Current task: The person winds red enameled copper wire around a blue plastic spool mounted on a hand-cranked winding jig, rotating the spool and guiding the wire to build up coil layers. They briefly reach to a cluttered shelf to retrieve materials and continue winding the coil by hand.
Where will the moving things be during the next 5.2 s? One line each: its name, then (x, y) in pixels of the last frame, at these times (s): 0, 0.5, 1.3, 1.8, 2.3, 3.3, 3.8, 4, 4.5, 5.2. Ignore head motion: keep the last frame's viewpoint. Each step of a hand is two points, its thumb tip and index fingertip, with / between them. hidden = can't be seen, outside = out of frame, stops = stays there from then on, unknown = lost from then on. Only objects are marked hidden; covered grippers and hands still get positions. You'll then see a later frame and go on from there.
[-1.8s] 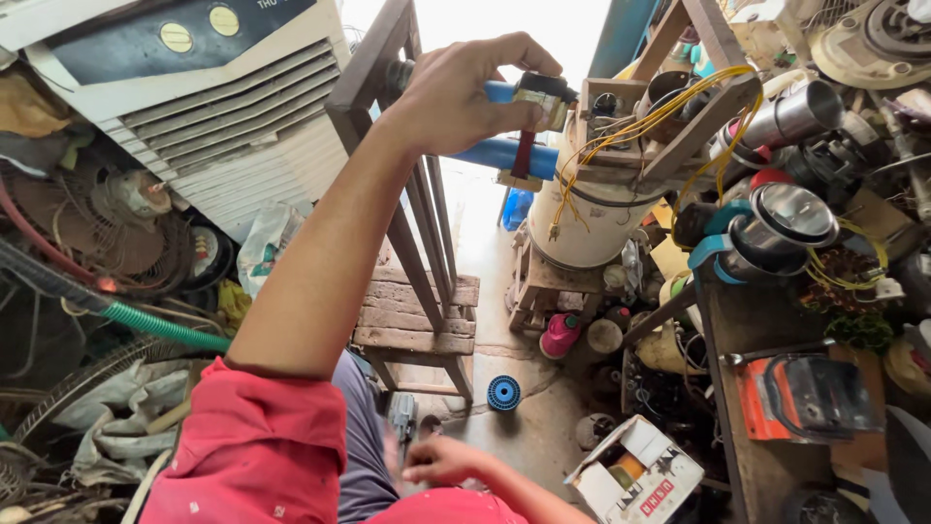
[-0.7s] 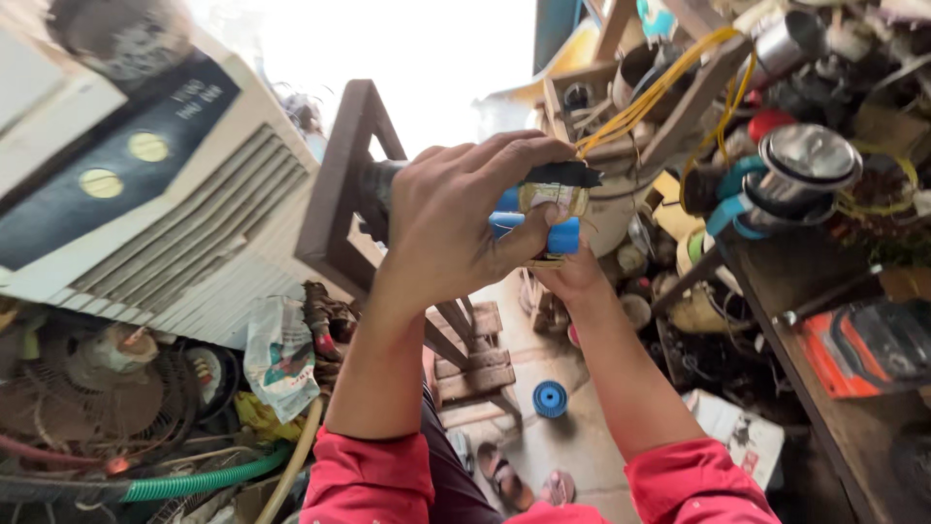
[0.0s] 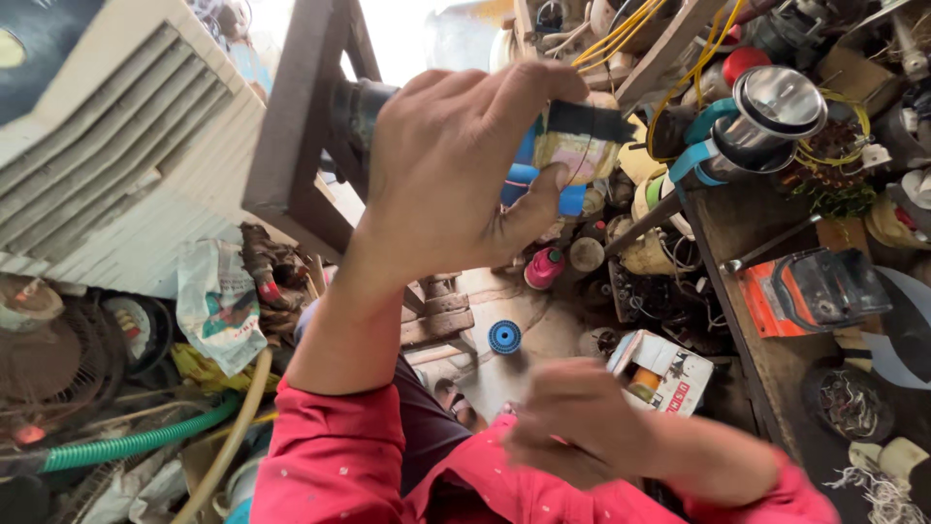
red enameled copper wire: (586, 148) (543, 149) (575, 190) (576, 202) (584, 201) (589, 205) (585, 215) (602, 209) (609, 220) (554, 205)
left hand: (556, 171)/(559, 95) (514, 171)/(517, 88) (551, 245)/(571, 168) (544, 245)/(569, 164) (554, 241)/(574, 165) (540, 248)/(567, 155) (531, 255)/(558, 172) (531, 262)/(557, 178) (532, 276)/(563, 197) (527, 248)/(552, 163)
right hand: (516, 454)/(523, 437) (473, 251)/(483, 258) (583, 118)/(582, 129) (533, 210)/(570, 166) (526, 263)/(546, 216) (539, 346)/(554, 350) (612, 247)/(616, 254) (541, 227)/(549, 211) (514, 276)/(512, 269) (623, 166)/(629, 176)

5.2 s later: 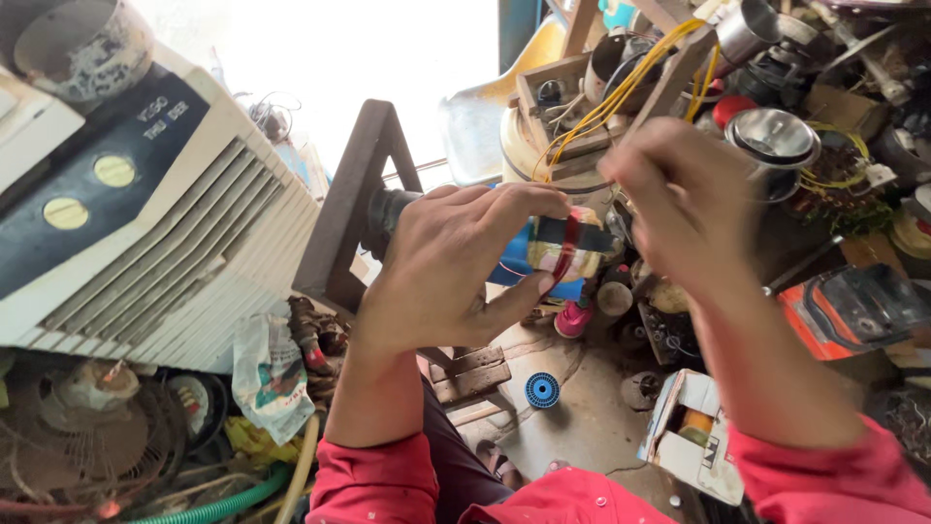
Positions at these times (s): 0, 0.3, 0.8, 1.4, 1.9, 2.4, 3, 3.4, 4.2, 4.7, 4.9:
red enameled copper wire: (569, 243) (573, 226) (590, 238) (586, 255) (595, 245) (572, 254) (554, 220) (558, 219) (596, 227) (637, 236) (629, 251)
left hand: (545, 275)/(556, 203) (556, 253)/(559, 184) (571, 260)/(579, 191) (552, 285)/(574, 208) (546, 278)/(567, 204) (537, 289)/(565, 205) (522, 259)/(533, 177) (524, 258)/(533, 175) (541, 264)/(555, 180) (552, 274)/(567, 191) (558, 279)/(574, 202)
right hand: (625, 203)/(632, 211) (556, 387)/(575, 388) (587, 290)/(589, 291) (564, 223)/(570, 210) (526, 278)/(539, 218) outside/(620, 496) (594, 187)/(587, 199) (608, 332)/(613, 336) (532, 376)/(536, 375) (583, 388)/(589, 382) (617, 188)/(621, 170)

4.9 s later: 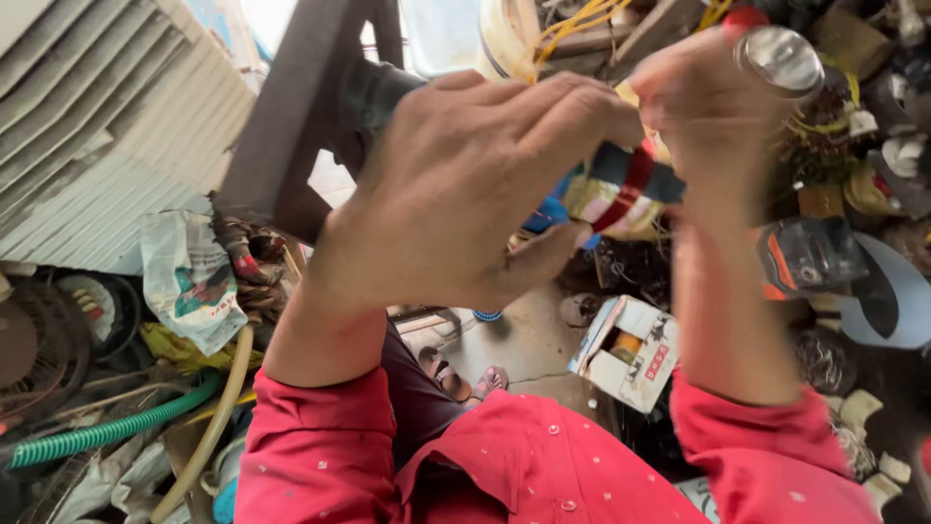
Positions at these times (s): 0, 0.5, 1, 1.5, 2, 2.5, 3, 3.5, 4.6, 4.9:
red enameled copper wire: (630, 188) (601, 177) (576, 171) (585, 183) (583, 179) (585, 175) (586, 168) (576, 175) (584, 212) (570, 200)
left hand: (568, 228)/(624, 126) (561, 230)/(624, 112) (550, 226)/(621, 109) (554, 234)/(628, 121) (555, 243)/(624, 121) (561, 228)/(625, 115) (547, 213)/(607, 104) (535, 209)/(592, 104) (547, 259)/(625, 162) (534, 249)/(602, 142)
right hand: (633, 106)/(643, 82) (571, 134)/(591, 89) (526, 214)/(570, 146) (512, 238)/(526, 215) (499, 286)/(499, 288) (518, 330)/(532, 334) (546, 350)/(548, 350) (597, 358)/(612, 349) (590, 151)/(596, 142) (570, 330)/(579, 334)

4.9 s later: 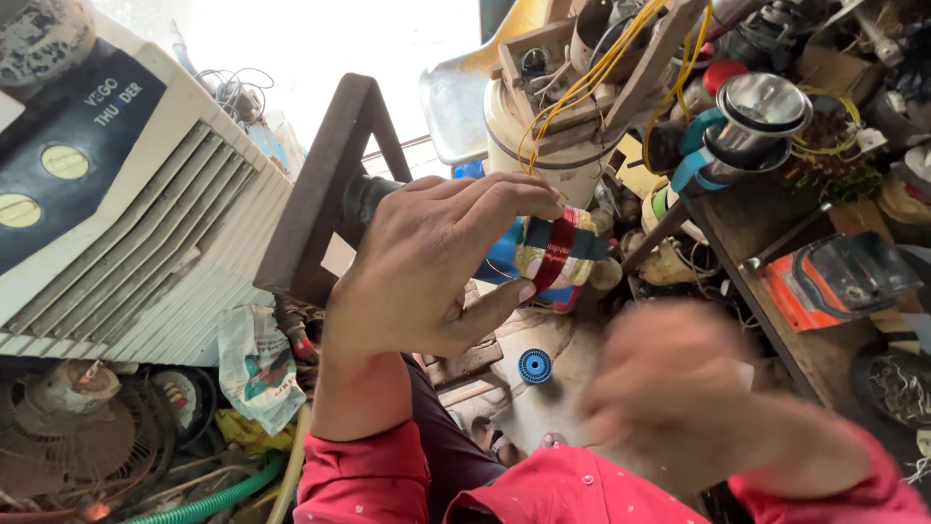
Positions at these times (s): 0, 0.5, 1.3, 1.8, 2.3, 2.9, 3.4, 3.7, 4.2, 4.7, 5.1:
red enameled copper wire: (557, 250) (558, 243) (567, 241) (546, 233) (553, 230) (550, 235) (553, 246) (556, 237) (566, 243) (560, 231) (553, 212)
left hand: (515, 292)/(545, 203) (527, 290)/(549, 196) (518, 292)/(550, 191) (514, 279)/(535, 182) (514, 284)/(532, 180) (516, 283)/(537, 183) (513, 295)/(539, 191) (510, 292)/(531, 184) (509, 285)/(536, 188) (503, 271)/(519, 187) (489, 260)/(502, 170)
right hand: (576, 365)/(585, 368) (613, 325)/(626, 319) (502, 343)/(504, 343) (510, 360)/(523, 362) (524, 380)/(529, 375) (592, 291)/(601, 300) (607, 264)/(614, 274) (514, 365)/(536, 368) (545, 363)/(550, 353) (570, 342)/(578, 344) (531, 349)/(542, 359)

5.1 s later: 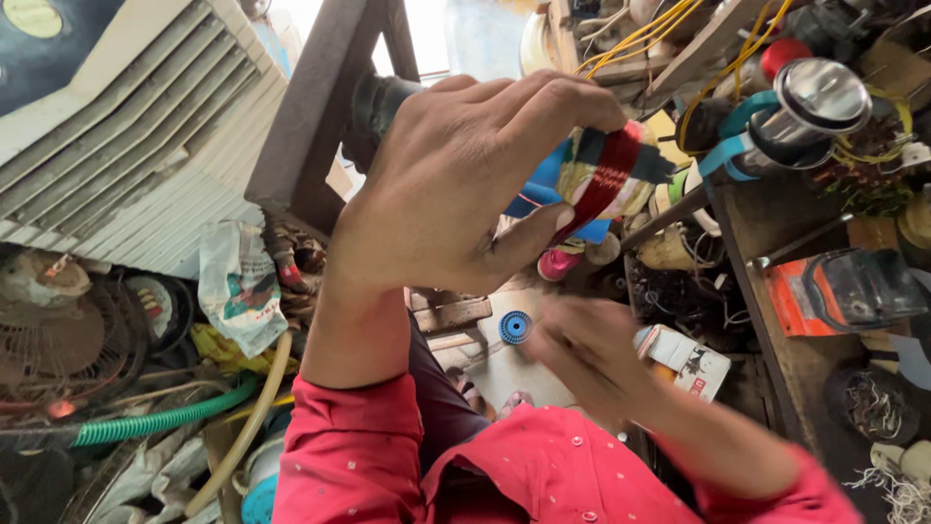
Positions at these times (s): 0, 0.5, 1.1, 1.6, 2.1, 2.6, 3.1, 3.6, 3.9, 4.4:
red enameled copper wire: (607, 176) (615, 174) (599, 181) (594, 177) (587, 182) (585, 181) (584, 182) (578, 190) (598, 182) (590, 178)
left hand: (554, 219)/(611, 109) (559, 208)/(620, 100) (562, 204)/(634, 96) (559, 204)/(627, 93) (559, 210)/(624, 105) (549, 209)/(616, 98) (539, 209)/(605, 106) (554, 223)/(615, 121) (561, 217)/(617, 111) (557, 213)/(602, 98)
right hand: (553, 320)/(562, 332) (548, 313)/(562, 318) (628, 193)/(634, 190) (635, 154)/(648, 160) (625, 148)/(632, 136) (607, 141)/(610, 122) (587, 127)/(603, 111) (579, 156)/(573, 161) (624, 285)/(629, 294) (615, 238)/(633, 246)

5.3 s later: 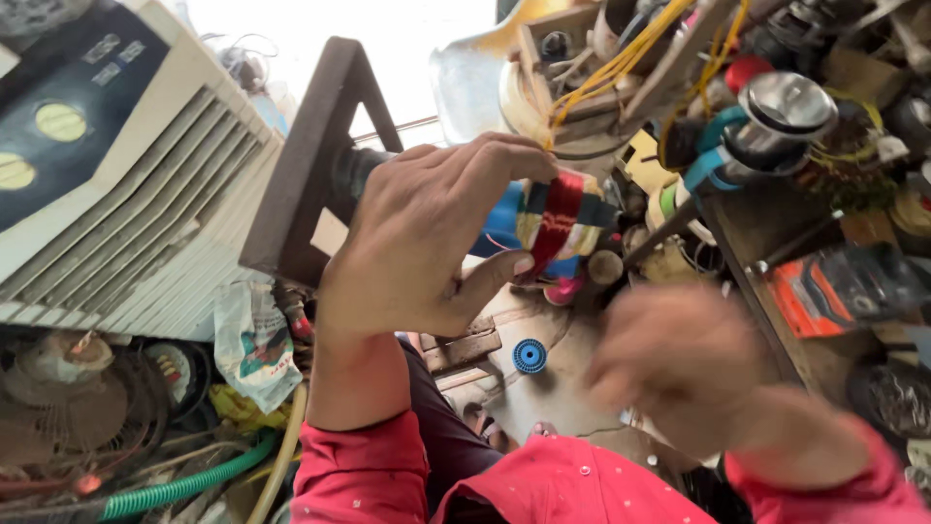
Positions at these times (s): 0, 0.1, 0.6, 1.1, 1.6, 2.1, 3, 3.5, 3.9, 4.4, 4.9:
red enameled copper wire: (556, 223) (556, 224) (557, 225) (563, 228) (566, 246) (566, 236) (564, 236) (553, 226) (547, 234) (564, 247) (559, 244)
left hand: (527, 266)/(537, 169) (532, 268)/(539, 175) (522, 267)/(526, 178) (529, 274)/(533, 182) (540, 289)/(559, 195) (543, 280)/(565, 188) (537, 279)/(544, 189) (527, 275)/(530, 189) (522, 280)/(526, 192) (523, 290)/(538, 208) (527, 294)/(543, 204)
right hand: (577, 341)/(586, 343) (609, 213)/(619, 222) (583, 187)/(584, 188) (595, 187)/(598, 184) (567, 205)/(573, 199) (566, 197)/(577, 174) (589, 189)/(591, 190) (566, 200)/(580, 185) (605, 239)/(627, 209) (596, 214)/(604, 215) (588, 208)/(592, 207)

